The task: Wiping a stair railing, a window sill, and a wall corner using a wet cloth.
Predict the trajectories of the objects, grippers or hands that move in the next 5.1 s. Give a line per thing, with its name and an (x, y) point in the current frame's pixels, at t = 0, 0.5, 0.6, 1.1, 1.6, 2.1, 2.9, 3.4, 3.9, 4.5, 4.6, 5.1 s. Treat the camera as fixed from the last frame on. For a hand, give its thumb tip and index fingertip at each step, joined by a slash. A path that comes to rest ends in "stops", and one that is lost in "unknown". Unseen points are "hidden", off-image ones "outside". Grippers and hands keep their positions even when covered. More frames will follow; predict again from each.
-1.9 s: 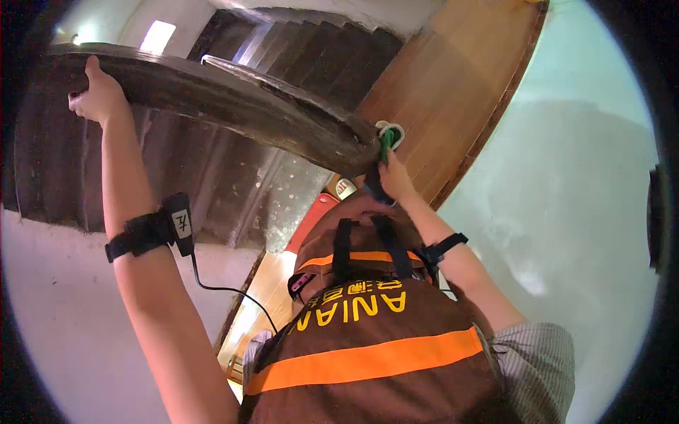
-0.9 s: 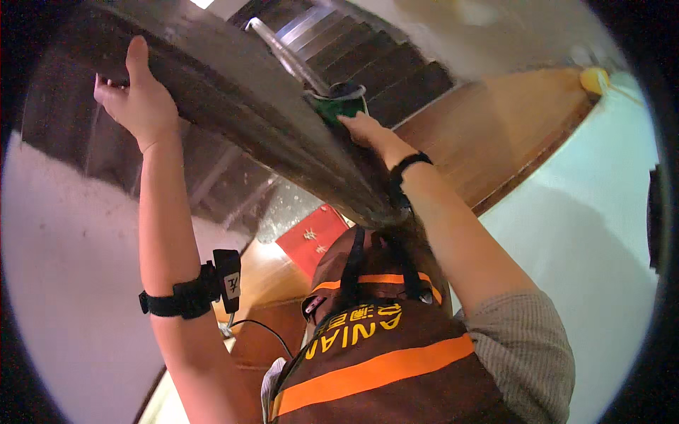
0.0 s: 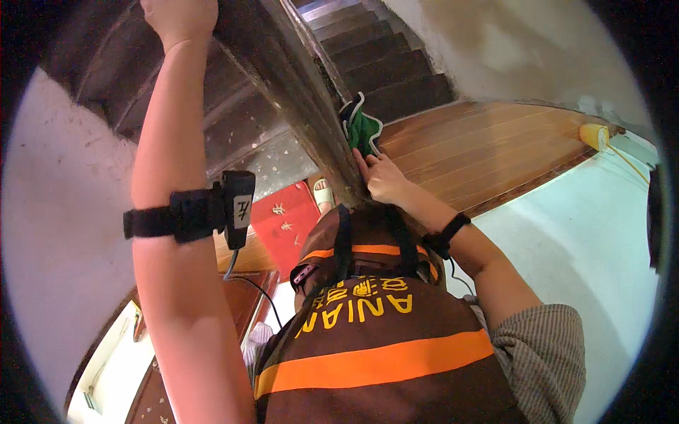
green and navy cleaning cloth: (362, 129) (363, 154) (373, 162) (361, 206) (230, 287) (183, 307) (154, 275) (129, 250) (115, 254) (103, 249) (103, 257) (114, 295)
left hand: outside outside outside (275, 280)/(269, 277) (285, 311)/(285, 310) (273, 305)/(276, 302) (234, 304)/(239, 303) (192, 296)/(198, 296) (177, 292)/(181, 290) (142, 307)/(146, 307) (139, 303)/(144, 302) (138, 306)/(141, 305)
right hand: (372, 179)/(359, 147) (377, 179)/(370, 152) (390, 174)/(373, 158) (375, 190)/(376, 186) (217, 275)/(213, 278) (172, 303)/(175, 306) (147, 276)/(150, 275) (123, 248)/(126, 249) (108, 251)/(112, 251) (100, 247)/(101, 248) (100, 256)/(101, 256) (109, 294)/(112, 294)

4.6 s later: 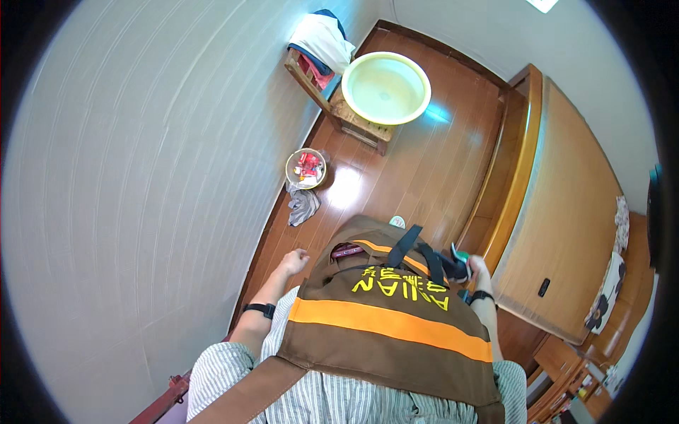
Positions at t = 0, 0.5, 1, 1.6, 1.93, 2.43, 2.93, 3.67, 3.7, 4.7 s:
green and navy cleaning cloth: (456, 265) (424, 112) (394, 106) (385, 102) (384, 97) (386, 101) (386, 107) (387, 84) (390, 82) (383, 76)
left hand: (306, 253)/(302, 249) (319, 201)/(316, 201) (382, 123)/(384, 122) (383, 103)/(378, 106) (373, 98)/(382, 101) (378, 102)/(371, 104) (382, 120)/(378, 111) (382, 81)/(389, 87) (383, 81)/(391, 88) (389, 65)/(392, 73)
right hand: (467, 262)/(464, 263) (442, 111)/(433, 106) (406, 110)/(405, 96) (390, 106)/(392, 98) (372, 94)/(378, 100) (397, 96)/(400, 97) (391, 117)/(388, 106) (396, 70)/(389, 67) (397, 69)/(390, 67) (370, 62)/(369, 64)

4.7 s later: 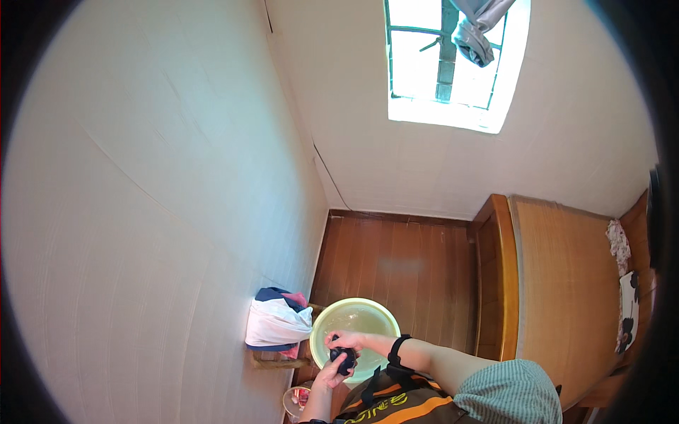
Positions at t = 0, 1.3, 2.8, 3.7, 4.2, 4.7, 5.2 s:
green and navy cleaning cloth: (343, 358) (333, 359) (435, 189) (406, 128) (414, 123) (424, 127) (442, 127)
left hand: (344, 352)/(351, 348) (325, 352)/(331, 350) (426, 188)/(419, 192) (367, 123)/(369, 122) (376, 60)/(375, 58) stops
right hand: (326, 345)/(326, 342) (336, 340)/(334, 345) (451, 181)/(444, 184) (389, 121)/(389, 111) (396, 126)/(394, 116) (418, 128)/(418, 119) (429, 125)/(437, 116)

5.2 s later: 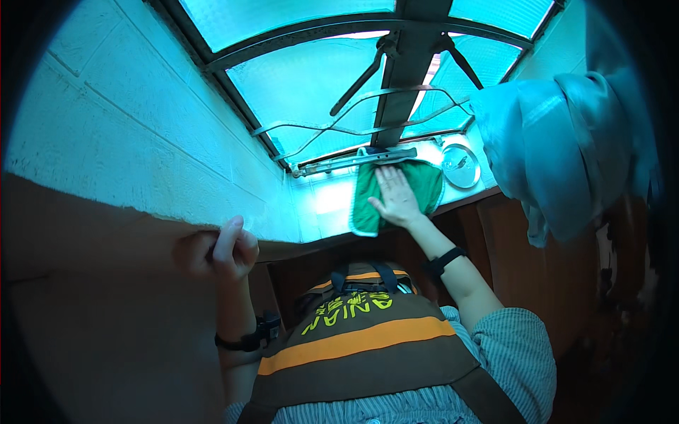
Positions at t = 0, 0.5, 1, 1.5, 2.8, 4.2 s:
green and navy cleaning cloth: (395, 193) (350, 194) (404, 204) (453, 177) (375, 167) (435, 110)
round metal lid: (460, 166) (449, 166) (439, 165) hidden (342, 201) (342, 201)
left hand: (240, 231)/(237, 221) (407, 184)/(415, 173) (349, 206)/(352, 197) (317, 226)/(319, 221) (254, 214)/(260, 198) (263, 222)/(272, 210)
right hand: (371, 195)/(381, 167) (341, 222)/(332, 198) (355, 215)/(356, 202) (438, 156)/(448, 144) (352, 165)/(342, 157) (432, 98)/(434, 91)

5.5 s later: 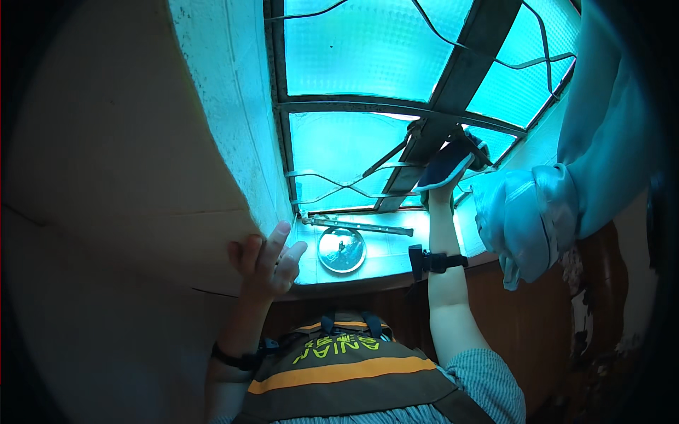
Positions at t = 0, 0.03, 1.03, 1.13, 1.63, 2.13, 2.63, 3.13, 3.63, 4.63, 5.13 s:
green and navy cleaning cloth: (450, 164) (450, 165) (496, 145) (464, 138) (420, 135) (481, 152) (387, 186) (247, 53) (255, 74) (407, 15) (507, 44)
left hand: (290, 250)/(296, 246) (289, 249)/(296, 246) (292, 251)/(297, 249) (291, 251)/(295, 249) (288, 247)/(298, 246) (290, 245)/(300, 241) (280, 246)/(284, 234) (293, 265)/(264, 249) (292, 252)/(267, 228) (297, 260)/(282, 242) (298, 264)/(284, 249)
right hand: (465, 160)/(465, 149) (465, 159)/(462, 147) (489, 138)/(506, 133) (443, 124)/(480, 115) (381, 127)/(405, 104) (501, 140)/(498, 133) (409, 189)/(398, 152) (197, 97)/(212, 9) (222, 95)/(236, 22) outside (518, 19)/(534, 14)

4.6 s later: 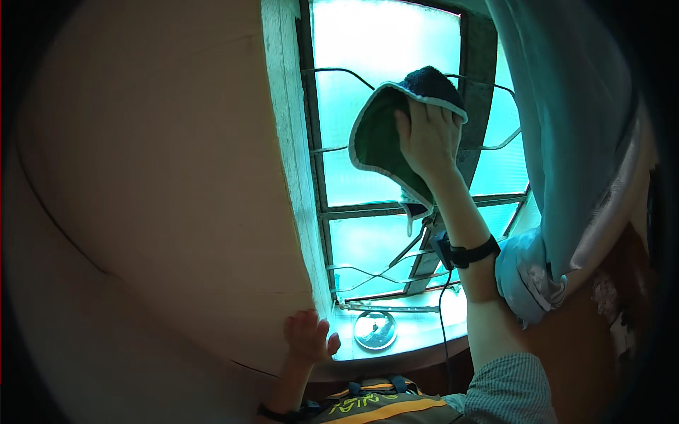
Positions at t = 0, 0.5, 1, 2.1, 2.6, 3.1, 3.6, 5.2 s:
green and navy cleaning cloth: (406, 132) (492, 125) (512, 162) (526, 164) (478, 177) (424, 177) (403, 167) (359, 228)
left hand: (335, 333)/(324, 318) (336, 337)/(326, 323) (331, 339)/(320, 325) (338, 336)/(334, 318) (340, 329)/(336, 313) (345, 327)/(340, 309) (340, 326)/(335, 306) (329, 328)/(324, 309)
right hand: (399, 110)/(409, 92) (496, 96)/(508, 84) (528, 139)/(529, 127) (527, 137)/(536, 117) (481, 159)/(486, 135) (432, 147)/(433, 128) (425, 143)/(416, 111) (345, 218)/(341, 206)

